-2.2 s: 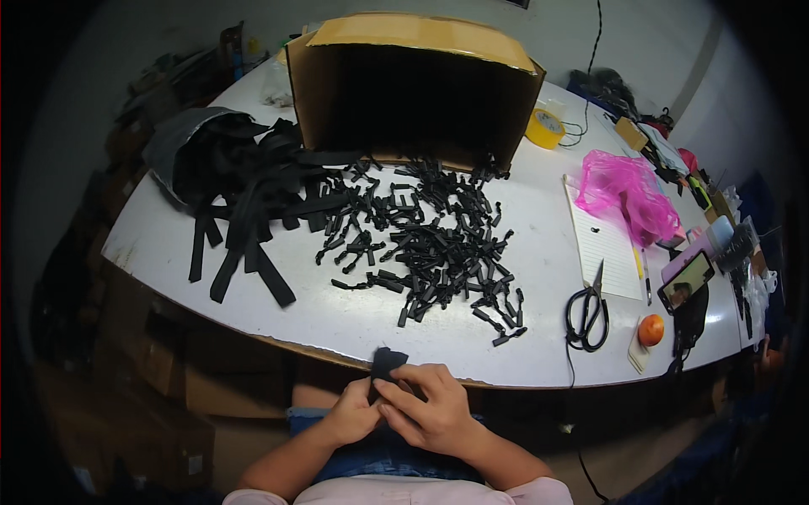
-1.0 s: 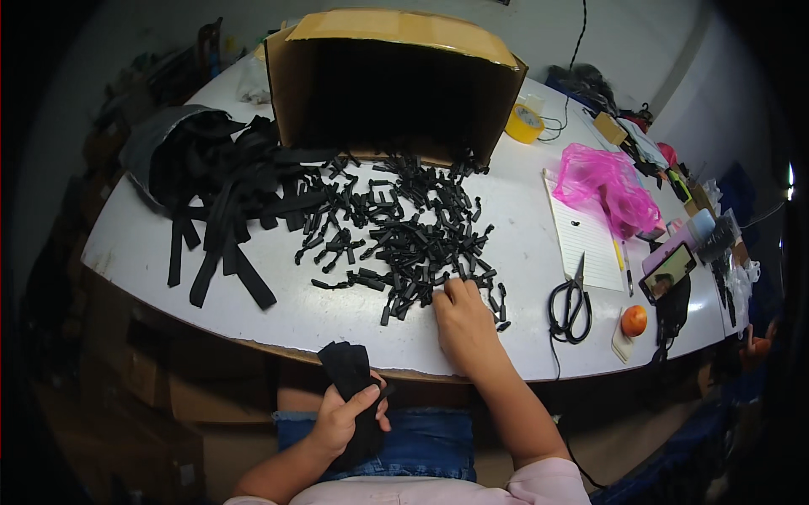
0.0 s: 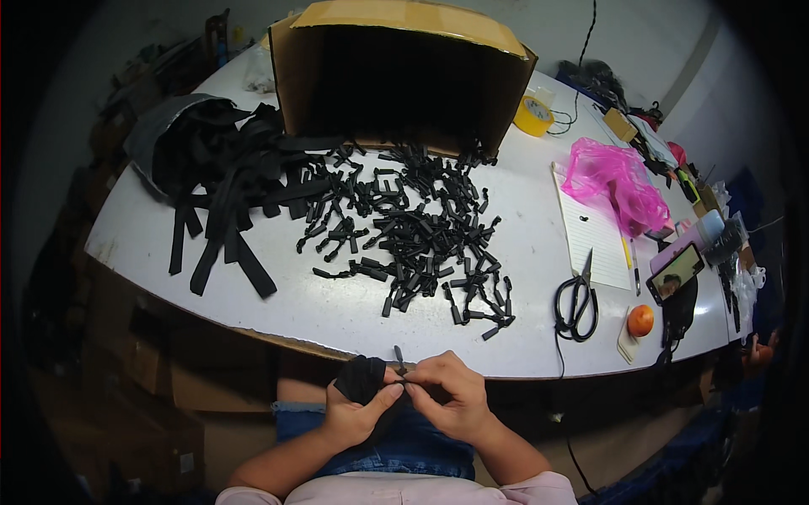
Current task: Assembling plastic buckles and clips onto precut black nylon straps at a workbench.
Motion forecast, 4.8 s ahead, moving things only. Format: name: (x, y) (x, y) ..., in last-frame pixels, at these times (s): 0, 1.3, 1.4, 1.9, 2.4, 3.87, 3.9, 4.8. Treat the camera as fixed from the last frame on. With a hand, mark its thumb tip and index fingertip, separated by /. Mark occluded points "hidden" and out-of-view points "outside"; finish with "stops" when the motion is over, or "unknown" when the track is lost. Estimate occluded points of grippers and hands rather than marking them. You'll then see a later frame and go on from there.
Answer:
bundle of black nylon straps: (362, 383) (358, 379) (358, 378) (366, 384) (363, 393) (361, 375) (367, 374) (235, 238)
small black plastic clip: (401, 361) (402, 375) (402, 376) (400, 387) (402, 390) hidden hidden hidden
left hand: (399, 386)/(397, 380) (395, 392)/(398, 381) (395, 391)/(399, 378) (395, 397)/(396, 383) (396, 402)/(392, 393) (399, 397)/(402, 393) (402, 400)/(403, 394) (227, 221)/(233, 219)
right hand: (414, 387)/(415, 375) (405, 390)/(409, 388) (405, 390)/(409, 387) (404, 395)/(402, 396) (406, 399)/(408, 388) (383, 401)/(386, 382) (380, 401)/(382, 385) (239, 203)/(256, 208)

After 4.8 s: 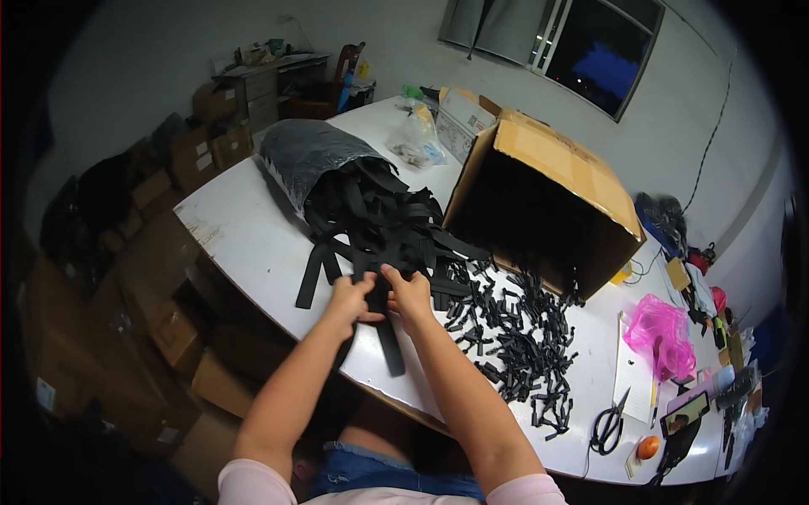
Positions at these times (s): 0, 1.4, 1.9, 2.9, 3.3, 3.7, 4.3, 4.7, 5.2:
bundle of black nylon straps: (369, 297) (465, 344) (414, 328) (392, 326) (400, 330) (391, 328) (398, 325) (465, 300) (477, 316)
few black nylon straps: hidden (504, 288) (522, 280) (426, 253) (433, 288) (422, 239) (458, 212) (494, 295) hidden
left hand: (372, 281)/(376, 280) (475, 296)/(485, 304) (423, 304)/(438, 313) (395, 301)/(399, 299) (400, 303)/(405, 302) (390, 304)/(395, 302) (394, 297)/(401, 294) (458, 264)/(467, 280) (467, 267)/(481, 271)
right hand: (385, 269)/(392, 276) (494, 270)/(487, 265) (548, 234)/(513, 242) (443, 249)/(445, 239) (440, 301)/(444, 273) (421, 247)/(445, 233) (465, 218)/(467, 220) (485, 275)/(478, 285) (494, 347)/(494, 352)

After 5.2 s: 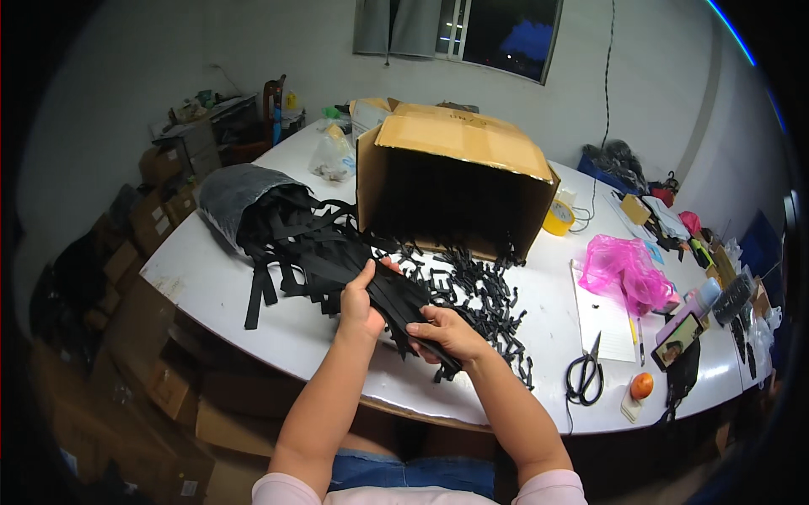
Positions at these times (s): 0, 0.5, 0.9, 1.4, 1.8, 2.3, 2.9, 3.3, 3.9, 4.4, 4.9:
bundle of black nylon straps: (389, 300) (392, 308) (402, 332) (407, 328) (399, 332) (440, 420) (432, 407) (438, 409) (443, 410) (448, 404) (428, 387)
left hand: (371, 260)/(387, 260) (387, 279)/(397, 276) (389, 307)/(429, 312) (419, 332)/(429, 337) (417, 332)/(431, 336) (449, 445)/(455, 439) (442, 427)/(445, 426) (452, 433)/(455, 417) (452, 441)/(452, 433) (457, 429)/(459, 425) (446, 404)/(448, 406)
right hand: (410, 324)/(415, 330) (525, 347)/(509, 348) (427, 352)/(427, 355) (429, 359)/(422, 362) (433, 390)/(438, 357) (471, 391)/(457, 382) (578, 381)/(568, 379) (465, 405)/(478, 387) (476, 427)/(475, 414) (458, 348)/(458, 342) (605, 347)/(613, 342)

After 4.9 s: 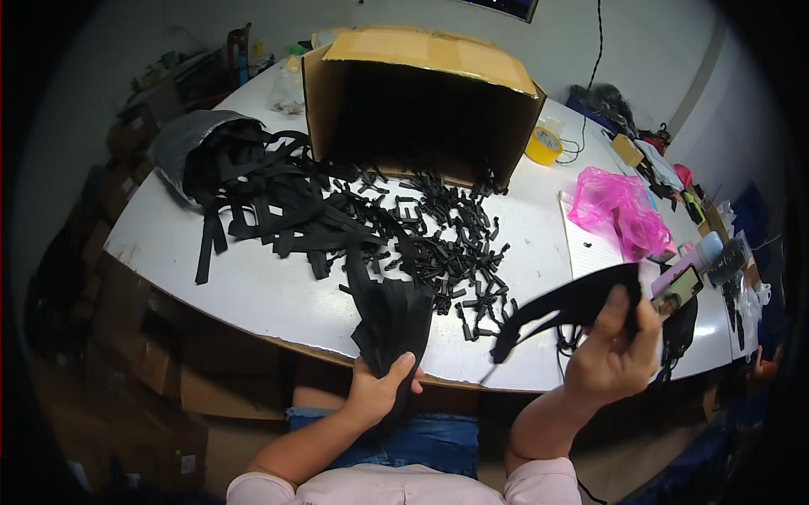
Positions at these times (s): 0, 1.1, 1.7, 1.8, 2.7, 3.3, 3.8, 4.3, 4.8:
bundle of black nylon straps: (392, 335) (381, 328) (384, 334) (384, 334) (392, 356) (407, 379) (388, 363) (407, 414) (407, 383)
left hand: (414, 355)/(418, 357) (407, 361)/(411, 352) (409, 366)/(413, 368) (409, 364)/(414, 366) (405, 395)/(408, 394) (420, 417)/(425, 403) (412, 387)/(418, 378) (397, 458)/(398, 388) (415, 424)/(426, 400)
right hand: (612, 292)/(622, 286) (401, 360)/(416, 322) (592, 335)/(586, 317) (569, 338)/(569, 319) (566, 420)/(533, 401) (429, 356)/(446, 304) (395, 429)/(410, 364) (434, 417)/(435, 409) (456, 407)/(489, 349)

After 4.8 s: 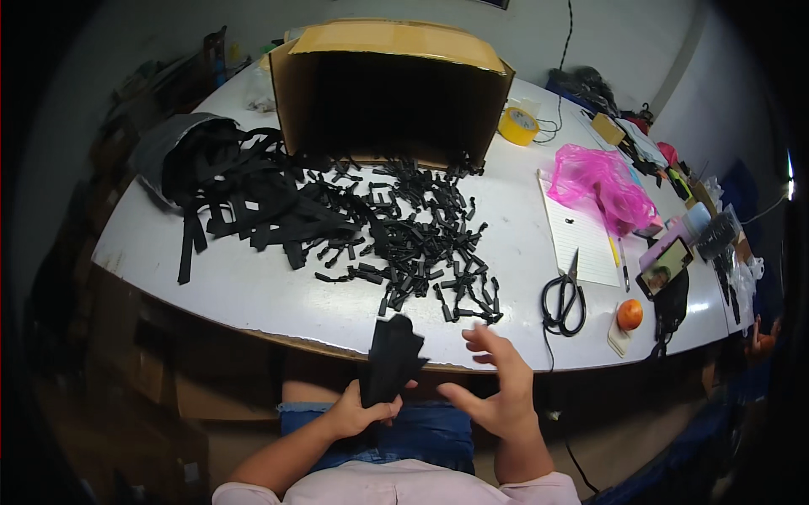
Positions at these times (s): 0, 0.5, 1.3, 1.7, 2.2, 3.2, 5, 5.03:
bundle of black nylon straps: (388, 369) (399, 386) (397, 373) (312, 354) (302, 363) (365, 376) (378, 367) (380, 367)
left hand: (400, 411)/(409, 386) (419, 425)/(419, 392) (409, 406)/(415, 397) (327, 352)/(338, 350) (322, 368)/(335, 364) (402, 394)/(394, 380) (401, 383)/(400, 368) (402, 382)/(402, 366)
right hand: (438, 390)/(467, 327) (385, 382)/(394, 339) (388, 387)/(393, 356) outside outside (411, 387)/(411, 389) (412, 378)/(408, 365) (413, 378)/(408, 365)

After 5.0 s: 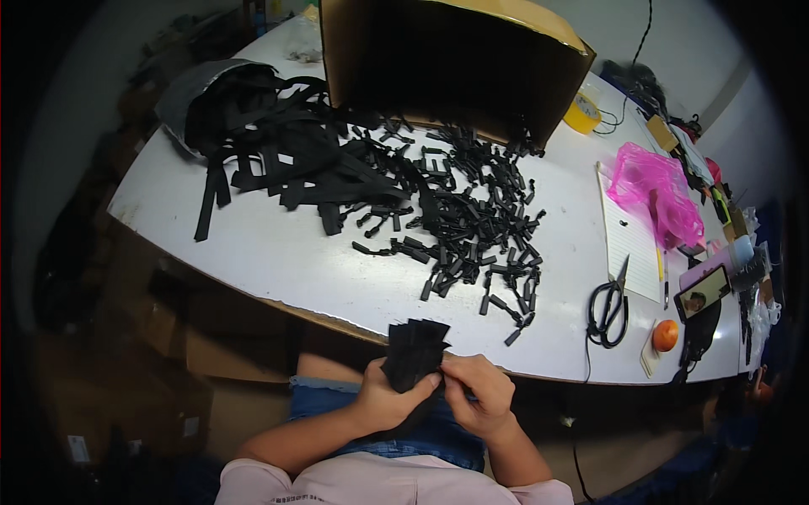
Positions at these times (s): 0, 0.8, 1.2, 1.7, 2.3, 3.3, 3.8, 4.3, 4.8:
bundle of black nylon straps: (413, 359) (382, 367) (387, 362) (387, 365) (391, 364) (388, 362) (393, 378) (398, 375) (401, 367)
small black plastic clip: (442, 369) (427, 357) (434, 381) (429, 376) (431, 380) (431, 379) (429, 382) (433, 384) hidden
left hand: (436, 378)/(437, 361) (423, 377)/(424, 358) (427, 387)/(429, 373) (425, 383)/(431, 366) (425, 388)/(430, 372) (422, 386)/(427, 372) (422, 390)/(427, 375) (423, 396)/(424, 376) (422, 388)/(423, 373)
right hand: (448, 376)/(447, 364) (434, 378)/(440, 366) (443, 384)/(441, 384) (433, 386)/(433, 381) (439, 385)/(435, 384) (430, 386)/(428, 383) (430, 389)/(427, 392) (434, 389)/(436, 382) (431, 388)/(431, 376)

